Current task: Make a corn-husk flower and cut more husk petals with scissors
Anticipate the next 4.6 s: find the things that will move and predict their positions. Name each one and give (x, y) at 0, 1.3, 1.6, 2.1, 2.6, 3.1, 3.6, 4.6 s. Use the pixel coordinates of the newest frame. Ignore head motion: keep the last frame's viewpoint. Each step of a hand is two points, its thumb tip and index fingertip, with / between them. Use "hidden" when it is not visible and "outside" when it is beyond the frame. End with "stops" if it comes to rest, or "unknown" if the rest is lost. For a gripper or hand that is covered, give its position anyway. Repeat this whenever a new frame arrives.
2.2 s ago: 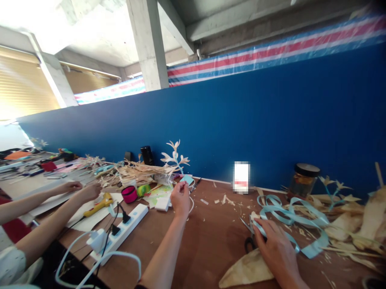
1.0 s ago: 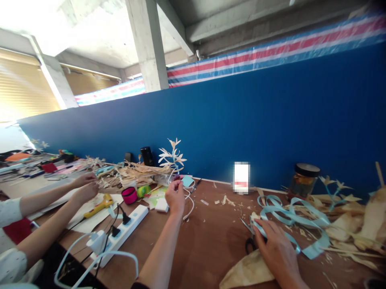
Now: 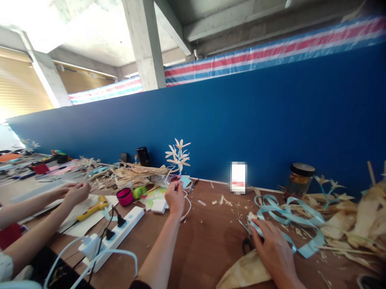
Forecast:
corn-husk flower sprig with blue stem: (179, 157) (188, 168) (188, 168) (187, 167) (187, 168) (186, 169) (185, 167) (183, 163)
left hand: (181, 183)/(182, 182) (196, 190)/(196, 190) (195, 192)/(195, 192) (192, 191)/(192, 191) stops

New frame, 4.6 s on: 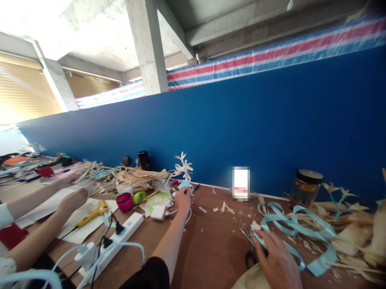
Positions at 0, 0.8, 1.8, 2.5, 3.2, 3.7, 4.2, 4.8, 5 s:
corn-husk flower sprig with blue stem: (183, 168) (182, 169) (188, 171) (192, 172) (191, 171) (189, 171) (190, 171) (187, 171) (187, 171)

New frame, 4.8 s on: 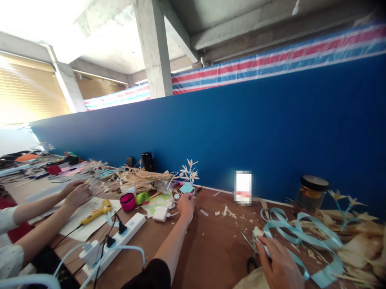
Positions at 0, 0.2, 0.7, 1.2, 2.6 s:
corn-husk flower sprig with blue stem: (189, 173) (189, 173) (192, 174) (193, 173) (201, 174)
left hand: (192, 196)/(193, 196) (193, 196)/(193, 196) (195, 198)/(196, 197) (197, 201)/(199, 199) (202, 204)/(204, 202)
right hand: (257, 246)/(258, 237) (259, 245)/(259, 236) (209, 180)/(206, 176) (201, 176)/(197, 174) (207, 183)/(203, 181)

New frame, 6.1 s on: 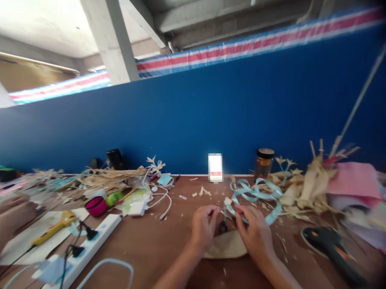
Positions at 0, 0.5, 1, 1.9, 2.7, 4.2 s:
tapered corn husk sheet: (228, 246) (228, 246) (225, 244) (233, 240) (235, 237) (222, 219)
left hand: (219, 210)/(223, 212) (222, 228)/(226, 230) (221, 230)/(222, 233) (224, 220)/(223, 226) (220, 220)/(224, 217) (219, 215)/(220, 218)
right hand: (238, 215)/(235, 207) (238, 213)/(234, 209) (232, 228)/(232, 229) (230, 220)/(226, 222) (235, 218)/(233, 219) (233, 217)/(230, 224)

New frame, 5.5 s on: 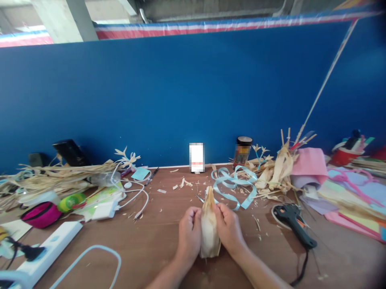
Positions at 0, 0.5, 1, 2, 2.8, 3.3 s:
tapered corn husk sheet: (209, 227) (203, 209) (194, 203) (193, 203) (205, 197) (213, 203)
left hand: (199, 209)/(202, 215) (199, 209)/(202, 215) (189, 204)/(193, 208) (187, 202)/(189, 209) (198, 206)/(199, 212) (204, 212)/(206, 221)
right hand: (217, 205)/(215, 213) (206, 213)/(210, 218) (208, 210)/(206, 213) (205, 220)/(204, 218) (209, 209)/(211, 212) (211, 210)/(212, 208)

